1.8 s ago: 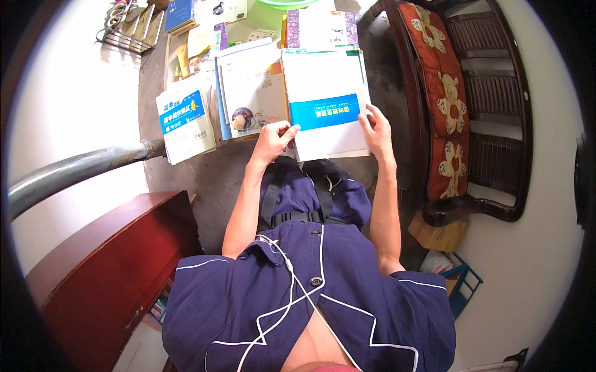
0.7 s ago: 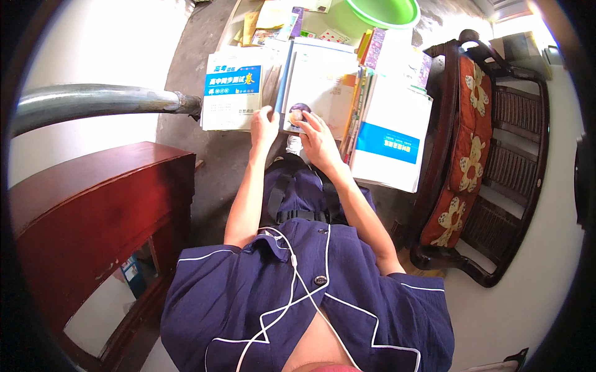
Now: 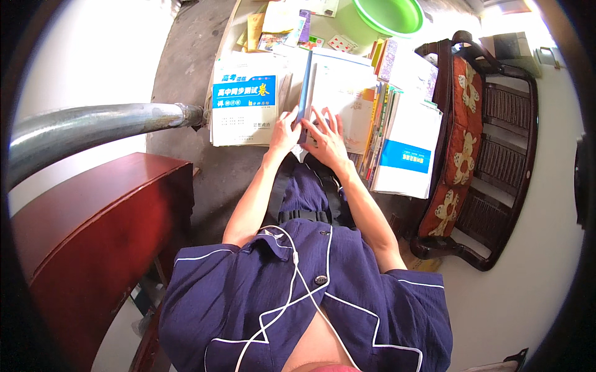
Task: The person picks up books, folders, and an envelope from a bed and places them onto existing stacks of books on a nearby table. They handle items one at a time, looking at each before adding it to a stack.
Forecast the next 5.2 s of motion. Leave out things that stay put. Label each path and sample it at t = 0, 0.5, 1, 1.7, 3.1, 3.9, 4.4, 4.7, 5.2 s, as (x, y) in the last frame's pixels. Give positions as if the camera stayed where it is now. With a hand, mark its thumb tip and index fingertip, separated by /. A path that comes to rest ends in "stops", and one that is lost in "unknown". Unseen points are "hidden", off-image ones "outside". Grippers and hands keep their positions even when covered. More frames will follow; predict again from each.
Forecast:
blue information technology textbook: (305, 88) (305, 90) (308, 84) (342, 62) (280, 108) (306, 106) (389, 134) (407, 150) (405, 148)
left hand: (300, 122)/(297, 105) (301, 119)/(300, 106) (318, 110)/(306, 107) (302, 112)/(296, 100) (255, 119)/(259, 117) (270, 119)/(274, 109) (356, 138)/(351, 144) (380, 156)/(364, 160) (375, 155)/(362, 158)
right hand: (306, 145)/(304, 121) (313, 139)/(314, 119) (335, 137)/(341, 123) (334, 141)/(345, 126) (308, 137)/(307, 118) (336, 124)/(348, 110) (408, 155)/(416, 144) (422, 164)/(431, 152) (405, 159)/(415, 145)

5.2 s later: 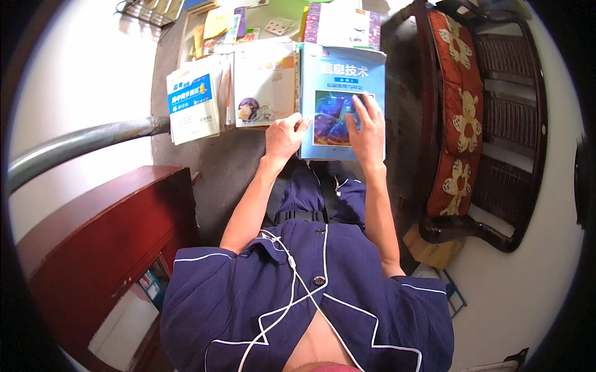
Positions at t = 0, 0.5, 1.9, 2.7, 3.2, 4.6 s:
left hand: (309, 120)/(298, 127) (238, 114)/(239, 114) (290, 122)/(297, 114) (361, 294)/(362, 290) (374, 318)/(374, 314) (375, 337)/(375, 334)
right hand: (349, 118)/(356, 99) (271, 127)/(264, 110) (293, 144)/(301, 134) (345, 290)/(348, 288) (359, 311)/(361, 309) (360, 325)/(361, 323)

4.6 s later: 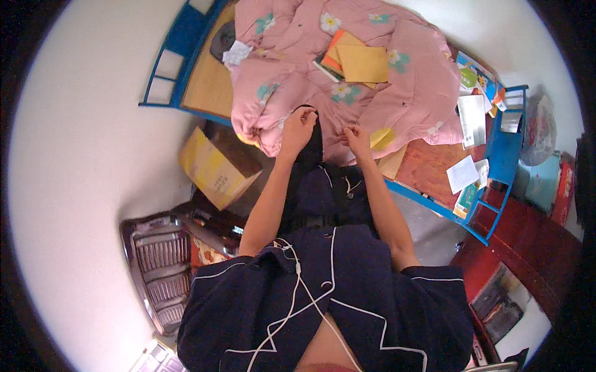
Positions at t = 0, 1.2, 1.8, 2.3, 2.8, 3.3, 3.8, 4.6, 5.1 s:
orange book: (335, 48) (335, 48) (337, 68) (328, 99) (297, 116) (312, 131) (348, 212) (305, 323) (282, 349)
dark green book: (326, 67) (326, 67) (325, 93) (320, 136) (298, 155) hidden hidden hidden hidden
left hand: (313, 114)/(313, 112) (326, 76)/(312, 65) (324, 78)/(317, 78) (314, 115)/(299, 115) (276, 135)/(274, 133) (283, 124)/(300, 129) (332, 190)/(337, 192) (313, 312)/(312, 307) (293, 342)/(292, 337)
right hand: (344, 128)/(341, 129) (341, 101)/(337, 103) (365, 105)/(357, 109) (343, 118)/(335, 117) (318, 132)/(317, 126) (320, 157)/(332, 147) (325, 229)/(349, 233) (289, 318)/(294, 321) (275, 342)/(273, 344)

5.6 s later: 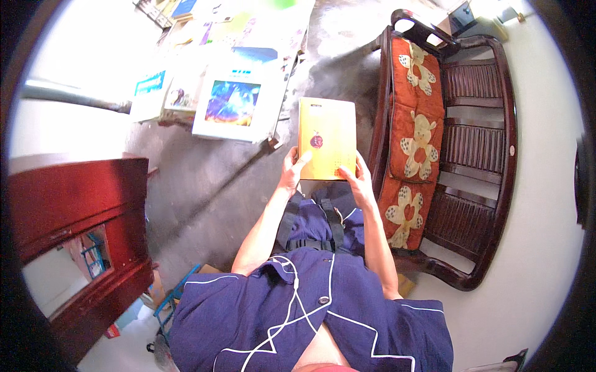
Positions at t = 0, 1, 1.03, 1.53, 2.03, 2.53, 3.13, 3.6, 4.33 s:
orange book: (327, 139) outside outside outside outside outside outside outside outside
dark green book: hidden (348, 18) (348, 15) outside outside outside outside outside outside
left hand: (308, 153)/(308, 145) (344, 19)/(343, 25) (344, 15)/(342, 21) outside outside outside outside outside outside
right hand: (340, 167)/(347, 147) (393, 30)/(396, 30) (391, 26)/(394, 26) outside outside outside outside outside outside

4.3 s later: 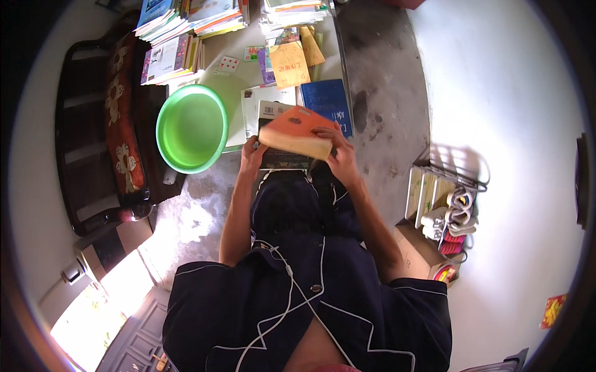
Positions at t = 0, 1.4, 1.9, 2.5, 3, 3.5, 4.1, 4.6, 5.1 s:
orange book: (298, 130) (323, 97) stops
dark green book: (282, 153) (311, 128) (316, 118) (325, 110) (323, 111) (322, 109) (324, 105) stops
left hand: (266, 138)/(267, 140) (292, 130)/(296, 131) (286, 123)/(284, 118) (315, 126)/(304, 113) (310, 122)/(296, 112) (310, 131)/(298, 130) (284, 183)/(278, 180) (238, 220)/(236, 216) (195, 226)/(197, 222)
right hand: (318, 149)/(318, 134) (339, 126)/(339, 99) (330, 127)/(328, 119) (330, 119)/(337, 110) (332, 132)/(344, 117) (335, 133)/(343, 115) (305, 171)/(300, 158) (251, 218)/(244, 209) (206, 220)/(204, 216)

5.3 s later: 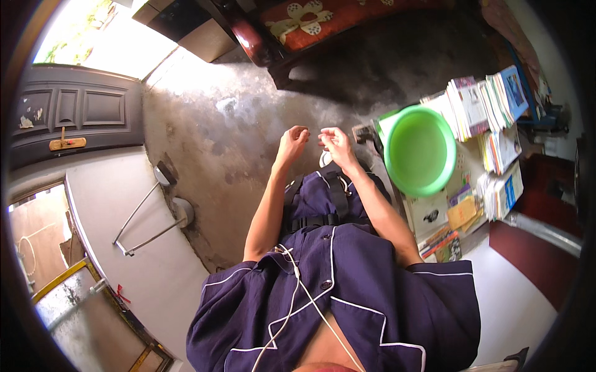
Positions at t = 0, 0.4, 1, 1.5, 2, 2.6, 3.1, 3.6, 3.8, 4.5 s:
left hand: (307, 130)/(309, 129) (310, 68)/(312, 69) (345, 0)/(347, 4) (397, 1)/(398, 5) (436, 10)/(436, 13) (477, 12)/(475, 16) (494, 18)/(491, 20) (501, 18)/(499, 20) (504, 17)/(502, 18) (511, 19)/(510, 20)
right hand: (324, 136)/(323, 132) (336, 71)/(335, 70) (358, 19)/(358, 20) (407, 18)/(405, 18) (454, 24)/(452, 25) (477, 22)/(476, 23) (497, 31)/(495, 32) (507, 27)/(505, 27) (507, 24)/(505, 24) (514, 26)/(512, 26)

